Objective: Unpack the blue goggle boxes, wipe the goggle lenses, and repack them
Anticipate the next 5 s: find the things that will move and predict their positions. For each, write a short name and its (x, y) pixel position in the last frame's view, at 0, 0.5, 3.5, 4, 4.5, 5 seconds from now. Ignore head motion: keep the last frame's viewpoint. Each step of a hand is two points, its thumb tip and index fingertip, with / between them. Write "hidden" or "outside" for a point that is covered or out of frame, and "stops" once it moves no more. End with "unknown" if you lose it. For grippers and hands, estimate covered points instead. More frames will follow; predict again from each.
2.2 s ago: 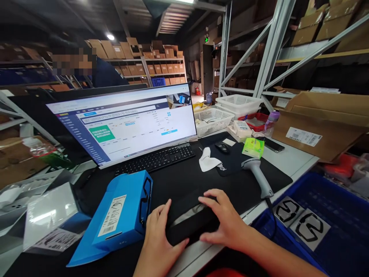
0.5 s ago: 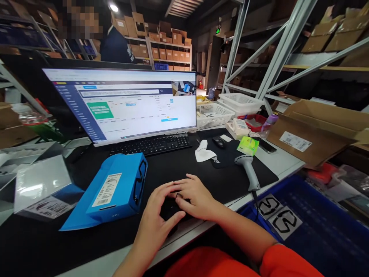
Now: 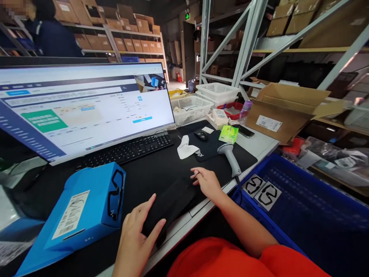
black zippered goggle case: (170, 205) (174, 203) (129, 208) hidden hidden hidden
blue Wakening goggle box: (81, 215) (81, 215) (107, 202) (124, 212) (150, 229) (141, 225)
left hand: (159, 215)/(154, 196) (167, 221)/(160, 187) (2, 195)/(38, 191) unknown
right hand: (193, 171)/(188, 174) (179, 161)/(176, 166) (148, 190)/(159, 191) (168, 199)/(163, 164) (173, 209)/(173, 187) (191, 217)/(176, 162)

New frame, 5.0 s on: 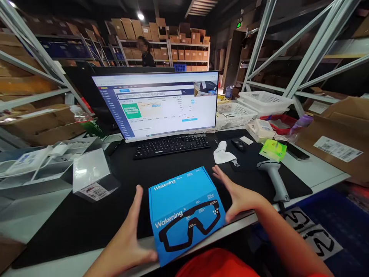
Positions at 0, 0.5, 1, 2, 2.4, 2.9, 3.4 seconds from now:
blue Wakening goggle box: (186, 212) (177, 187) (164, 180) (174, 182) (177, 183) stops
gray barcode scanner: (275, 178) (275, 178) (274, 177) (227, 201) (208, 228) (170, 249) (158, 233)
shrink-wrapped silver-white box: (93, 176) (93, 176) (93, 176) (93, 176) (93, 176) (97, 177) (118, 185)
left hand: (155, 252)/(137, 193) (158, 188)/(157, 180) (155, 199)/(167, 191) (164, 197)/(181, 189) (116, 198)/(107, 198) (112, 165)/(84, 170) (131, 169)/(103, 176)
right hand: (229, 225)/(218, 165) (204, 172)/(204, 157) (267, 173)/(268, 175) (228, 220)/(223, 213) (208, 261)/(197, 238) outside/(163, 262) (165, 261)/(157, 249)

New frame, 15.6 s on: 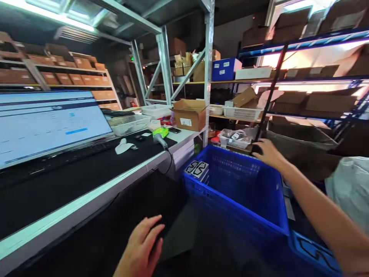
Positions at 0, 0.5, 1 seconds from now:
left hand: (160, 241)/(166, 228) outside unknown
right hand: (255, 153)/(255, 146) (155, 222)/(148, 219) outside

